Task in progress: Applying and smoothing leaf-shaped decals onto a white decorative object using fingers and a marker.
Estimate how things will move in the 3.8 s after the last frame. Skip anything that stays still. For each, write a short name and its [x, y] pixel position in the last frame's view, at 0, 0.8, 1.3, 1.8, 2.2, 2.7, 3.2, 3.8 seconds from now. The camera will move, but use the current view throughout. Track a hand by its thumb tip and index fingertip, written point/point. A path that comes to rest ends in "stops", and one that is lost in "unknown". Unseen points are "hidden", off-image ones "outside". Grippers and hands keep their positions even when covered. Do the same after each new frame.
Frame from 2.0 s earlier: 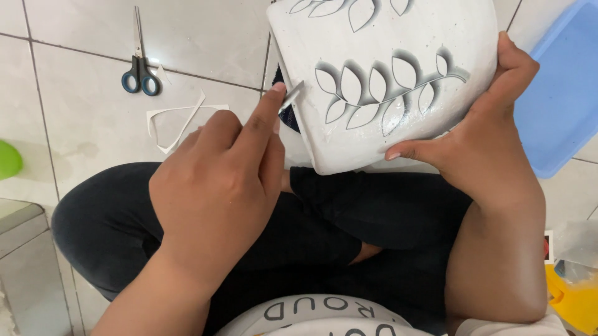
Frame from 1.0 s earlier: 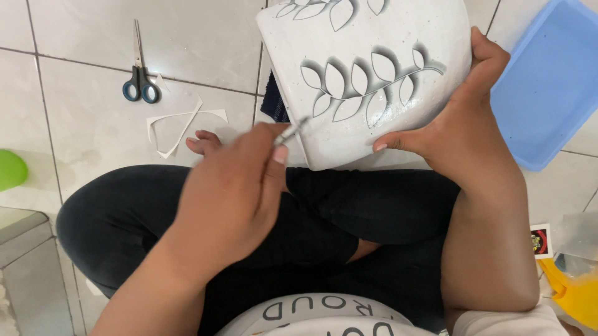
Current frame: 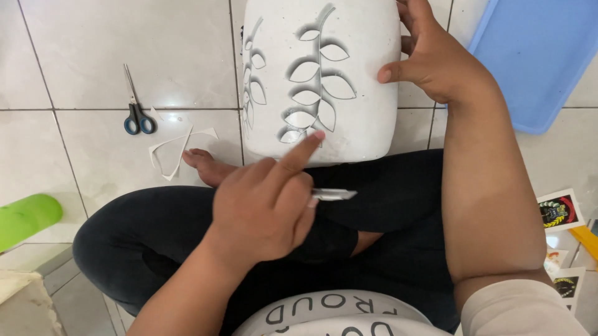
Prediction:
white pot with leaf decals: [320, 75] [321, 79] [320, 80] [319, 80] [319, 86] stops
slim metal craft knife: [320, 194] [326, 189] [269, 203] [284, 122] [262, 128] [258, 124] [258, 125] [256, 116]
left hand: [314, 193]/[294, 196] [318, 183]/[297, 193] [256, 203]/[263, 179] [286, 138]/[277, 113] [287, 125]/[304, 125] [284, 118]/[297, 120] [292, 119]/[293, 123] [302, 105]/[281, 120]
right hand: [374, 77]/outside [376, 77]/[372, 3] [380, 79]/outside [344, 111]/[405, 5] [346, 140]/[406, 13] [342, 132]/[392, 15] [339, 133]/[389, 11] [340, 134]/[388, 12]

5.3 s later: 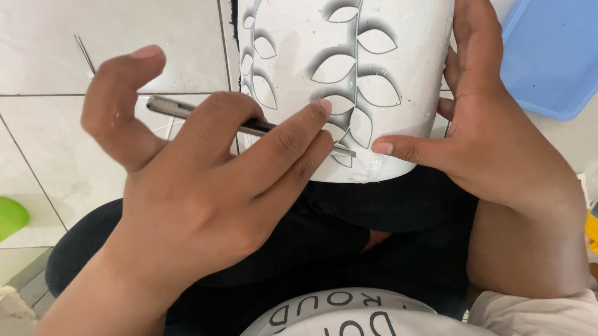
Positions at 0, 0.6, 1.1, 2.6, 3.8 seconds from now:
white pot with leaf decals: [344, 86] [344, 86] [343, 85] [321, 94] [321, 94]
slim metal craft knife: [257, 126] [265, 134] [263, 142] [352, 199] [587, 169]
left hand: [324, 113]/[297, 146] [323, 117]/[297, 141] [325, 121]/[311, 121] [325, 212]/[329, 193] outside
right hand: [373, 142]/outside [372, 144]/outside [372, 142]/outside [425, 107]/outside [584, 161]/[552, 166]

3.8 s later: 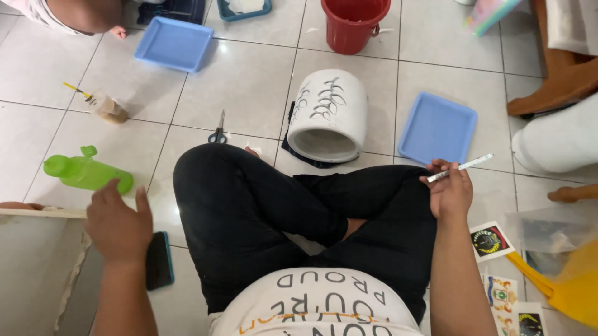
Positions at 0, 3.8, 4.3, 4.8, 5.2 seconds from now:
slim metal craft knife: [460, 168] hidden hidden hidden [350, 99]
left hand: [147, 193]/[122, 184] [161, 231]/[134, 228] [165, 230]/[142, 234] [152, 232]/[135, 234] [293, 125]/[280, 106]

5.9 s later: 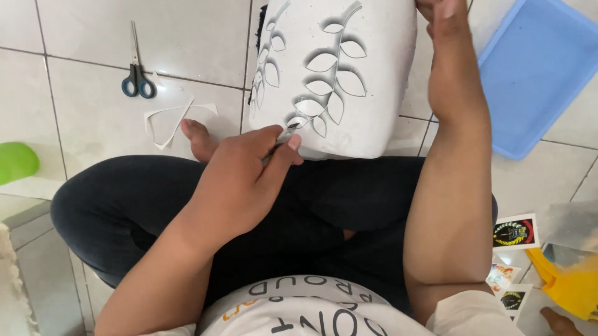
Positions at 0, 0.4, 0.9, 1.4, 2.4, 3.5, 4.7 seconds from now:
white pot with leaf decals: [332, 73] [323, 68] [324, 73] [327, 76] [325, 81] [329, 84] [331, 88]
slim metal craft knife: [283, 138] [259, 113] [269, 122] [267, 109] [286, 104] [299, 112] [284, 116]
left hand: [293, 141]/[279, 171] [260, 113]/[258, 132] [271, 123]/[260, 139] [251, 130]/[261, 108] [263, 124]/[275, 106] [262, 128]/[290, 109] [255, 116]/[268, 114]
right hand: [455, 0]/outside [396, 39]/outside [335, 58]/outside [325, 86]/outside [337, 73]/[418, 3] [315, 106]/[408, 14] [317, 109]/[408, 17]

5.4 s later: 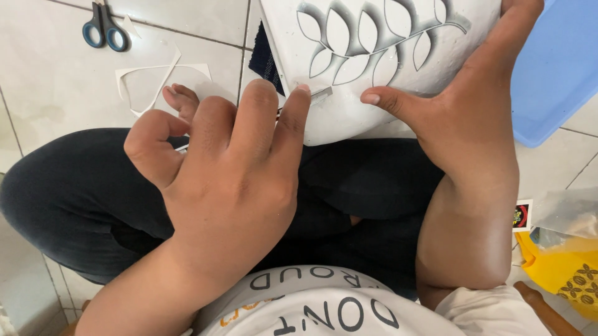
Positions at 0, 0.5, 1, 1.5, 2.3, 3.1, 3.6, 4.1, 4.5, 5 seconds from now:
white pot with leaf decals: [376, 59] [379, 55] [378, 48] [375, 51] [374, 49] [375, 49] [375, 43] [374, 41] [381, 41] [373, 39]
slim metal craft knife: [280, 112] [293, 123] [291, 116] [349, 86] [346, 82] [336, 89] [272, 65] [364, 147] [368, 76] [381, 82]
left hand: [253, 84]/[287, 92] [285, 107]/[309, 101] [290, 104]/[326, 77] [298, 107]/[342, 72] [291, 116]/[335, 74] [288, 111]/[324, 84] [252, 90]/[268, 72] [347, 159]/[351, 146] [346, 89]/[367, 66] [323, 85]/[372, 74]
right hand: [356, 85]/outside [356, 78]/outside [369, 75]/outside [360, 82]/outside [356, 84]/outside [355, 84]/outside [354, 119]/outside [441, 69]/outside [420, 31]/outside [402, 66]/outside

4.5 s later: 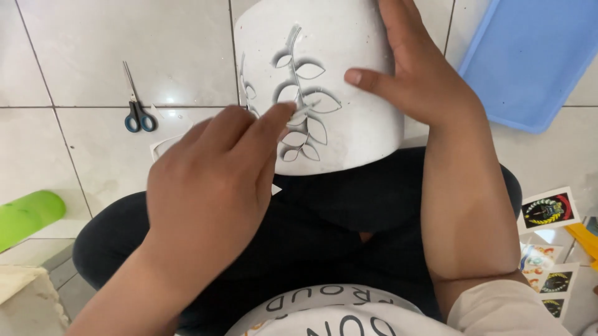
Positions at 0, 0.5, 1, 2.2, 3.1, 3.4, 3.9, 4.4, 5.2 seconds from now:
slim metal craft knife: [294, 119] [322, 117] [322, 118] [309, 124] [272, 128] [268, 129] [264, 129] [265, 132] [287, 145]
left hand: [280, 133]/[292, 113] [277, 129]/[312, 113] [283, 137]/[313, 113] [289, 121]/[292, 124] [259, 113]/[283, 118] [261, 112]/[281, 117] [257, 117]/[278, 118] [262, 116]/[279, 121] [270, 135]/[298, 129]
right hand: [344, 72]/outside [341, 100]/outside [339, 112]/outside [344, 112]/outside [347, 111]/outside [348, 110]/outside [348, 110]/outside stops

